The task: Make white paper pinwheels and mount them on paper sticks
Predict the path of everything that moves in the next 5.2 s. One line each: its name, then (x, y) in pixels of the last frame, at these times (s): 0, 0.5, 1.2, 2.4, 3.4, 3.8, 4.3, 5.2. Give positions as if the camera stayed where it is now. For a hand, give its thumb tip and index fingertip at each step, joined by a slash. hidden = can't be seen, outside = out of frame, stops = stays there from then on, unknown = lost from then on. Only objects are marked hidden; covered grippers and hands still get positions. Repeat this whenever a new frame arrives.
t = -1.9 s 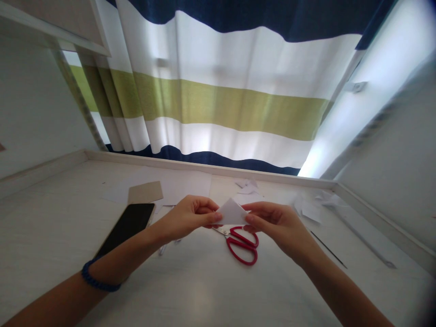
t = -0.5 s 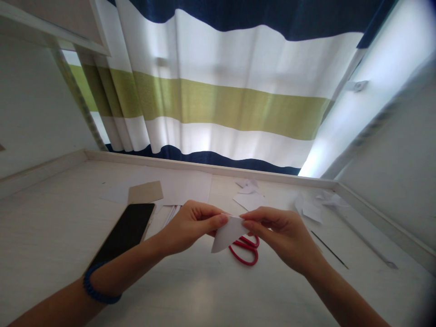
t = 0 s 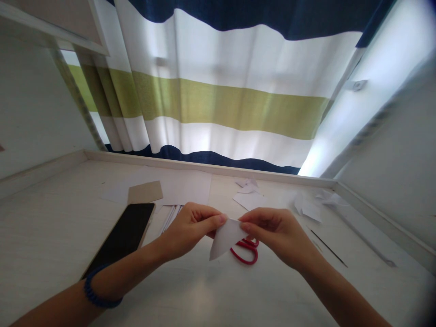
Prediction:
creased white paper square: (226, 237) (226, 234) (235, 218) (234, 227) (230, 213) (224, 210) (208, 202) (192, 191)
red-handled scissors: (244, 249) (244, 249) (244, 249) (244, 249) (244, 249) (244, 249) (235, 240) (222, 267)
left hand: (228, 219)/(234, 231) (229, 218)/(226, 228) (229, 225)/(226, 236) (232, 245)/(237, 215) (220, 218)/(231, 203) (225, 213)/(231, 207) (208, 199)/(209, 196) (190, 193)/(187, 179)
right hand: (241, 226)/(237, 225) (240, 224)/(239, 226) (244, 215)/(243, 214) (236, 223)/(234, 217) (257, 208)/(252, 210) (248, 208)/(243, 206) (245, 238)/(239, 238) (229, 278)/(225, 267)

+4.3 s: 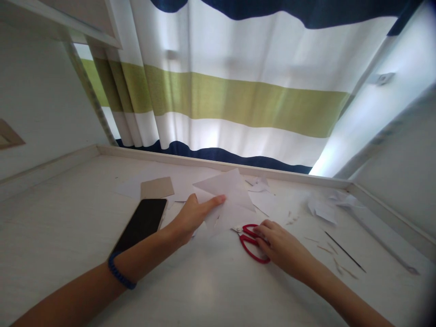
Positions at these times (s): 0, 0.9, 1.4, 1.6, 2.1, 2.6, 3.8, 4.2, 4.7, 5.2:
creased white paper square: (225, 200) (212, 189) (204, 186) (207, 187) (207, 186) (210, 188) (220, 196) (221, 191) stops
red-handled scissors: (250, 239) (242, 268) (234, 262) (231, 260) (236, 259) (240, 257) (245, 257) (249, 253) (250, 254) (249, 259)
left hand: (226, 197)/(225, 193) (210, 191)/(205, 176) (201, 187)/(201, 180) (204, 189)/(203, 180) (206, 190)/(204, 178) (209, 192)/(206, 178) (222, 202)/(217, 187) (227, 206)/(237, 207) (230, 217)/(226, 239) (224, 213)/(218, 236)
right hand: (260, 237)/(253, 237) (257, 280)/(247, 267) unknown

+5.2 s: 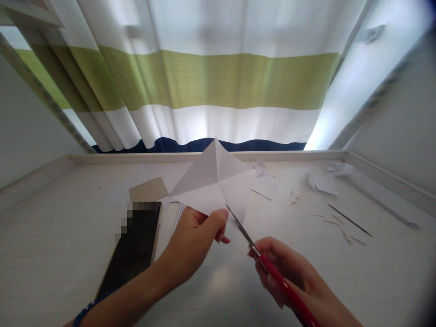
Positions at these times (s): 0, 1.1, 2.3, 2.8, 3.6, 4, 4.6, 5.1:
creased white paper square: (217, 183) (217, 186) (216, 189) (220, 193) (223, 196) stops
left hand: (226, 210)/(222, 239) (231, 213)/(236, 230) (223, 207)/(226, 224) (226, 210)/(230, 235) (227, 214)/(232, 238) (229, 214)/(232, 236) (229, 214)/(234, 234) (223, 207)/(229, 221)
right hand: (261, 269)/(251, 261) (263, 268)/(258, 270) (262, 274)/(257, 270) (275, 291)/(257, 271) (260, 271)/(257, 271) (263, 272)/(257, 273) (259, 267)/(257, 273) (256, 265)/(259, 273)

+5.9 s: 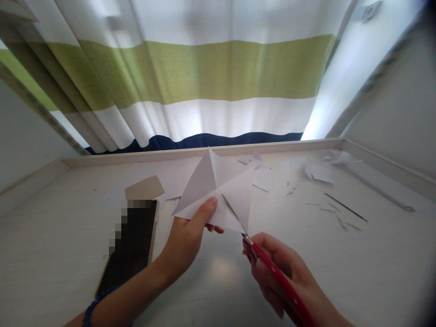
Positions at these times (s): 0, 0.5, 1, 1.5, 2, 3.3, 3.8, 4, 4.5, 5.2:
creased white paper square: (216, 189) (217, 190) (216, 192) (217, 193) (218, 194) (217, 196) (218, 195) (204, 182) (232, 233) (248, 225)
red-handled scissors: (255, 249) (256, 250) (255, 253) (255, 253) (254, 254) (254, 254) (254, 254) (251, 264) (332, 223) (299, 217)
left hand: (216, 201)/(217, 214) (219, 199)/(220, 211) (220, 203)/(223, 220) (220, 205)/(223, 220) (220, 205)/(224, 221) (221, 205)/(224, 220) (219, 205)/(224, 223) (207, 194)/(210, 205) (217, 233)/(230, 229) (234, 231)/(244, 232)
right hand: (250, 258)/(251, 263) (248, 269)/(251, 266) (249, 271)/(250, 267) (247, 270)/(252, 269) (246, 261)/(251, 272) (247, 263)/(252, 274) (248, 260)/(255, 274) (242, 270)/(247, 276) (289, 242)/(298, 214) (270, 229)/(285, 215)

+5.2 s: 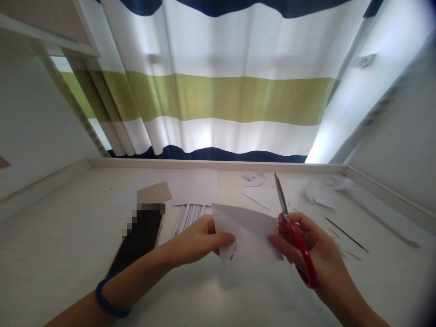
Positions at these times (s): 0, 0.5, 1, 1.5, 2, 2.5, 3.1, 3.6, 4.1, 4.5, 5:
creased white paper square: (247, 234) (252, 216) (210, 183) (208, 184) (213, 186) (216, 190) (217, 192) stops
red-handled scissors: (291, 232) (290, 233) (267, 250) (258, 255) (258, 257) (259, 256) (258, 256) (256, 257) stops
left hand: (234, 238)/(242, 240) (256, 254)/(260, 252) (215, 195)/(219, 194) (223, 205)/(225, 206) (227, 208)/(229, 212) (230, 212)/(231, 216) (231, 214)/(232, 218) (231, 214)/(232, 220) (231, 214)/(233, 219) (229, 212)/(233, 222) (225, 210)/(230, 231)
right hand: (265, 240)/(280, 229) (266, 235)/(278, 234) (267, 261)/(257, 260) (254, 259)/(247, 263) (252, 263)/(247, 267) (251, 263)/(247, 270) (252, 260)/(247, 270) (251, 262)/(251, 279) (249, 259)/(252, 280) (247, 261)/(251, 280) (247, 263)/(248, 278)

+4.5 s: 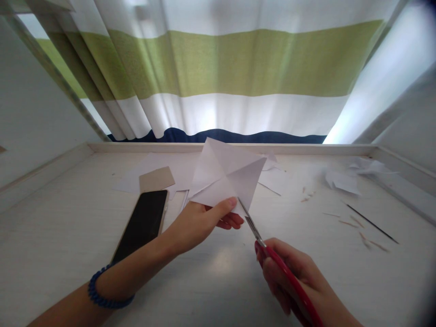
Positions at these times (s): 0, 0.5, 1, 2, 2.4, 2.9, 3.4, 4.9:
creased white paper square: (226, 177) (224, 179) (224, 181) (229, 181) (233, 186) (235, 187) stops
red-handled scissors: (268, 252) (267, 253) (269, 258) stops
left hand: (237, 200)/(242, 211) (232, 197)/(239, 221) (235, 199)/(243, 225) (237, 200)/(249, 224) (240, 204)/(251, 232) (242, 207)/(251, 236) (242, 208)/(251, 238) (243, 209)/(250, 234)
right hand: (260, 257)/(263, 275) (260, 259)/(260, 272) (262, 266)/(261, 273) (272, 265)/(264, 272) (268, 263)/(269, 278) (266, 260)/(267, 279) (265, 259)/(268, 280) (261, 262)/(264, 272)

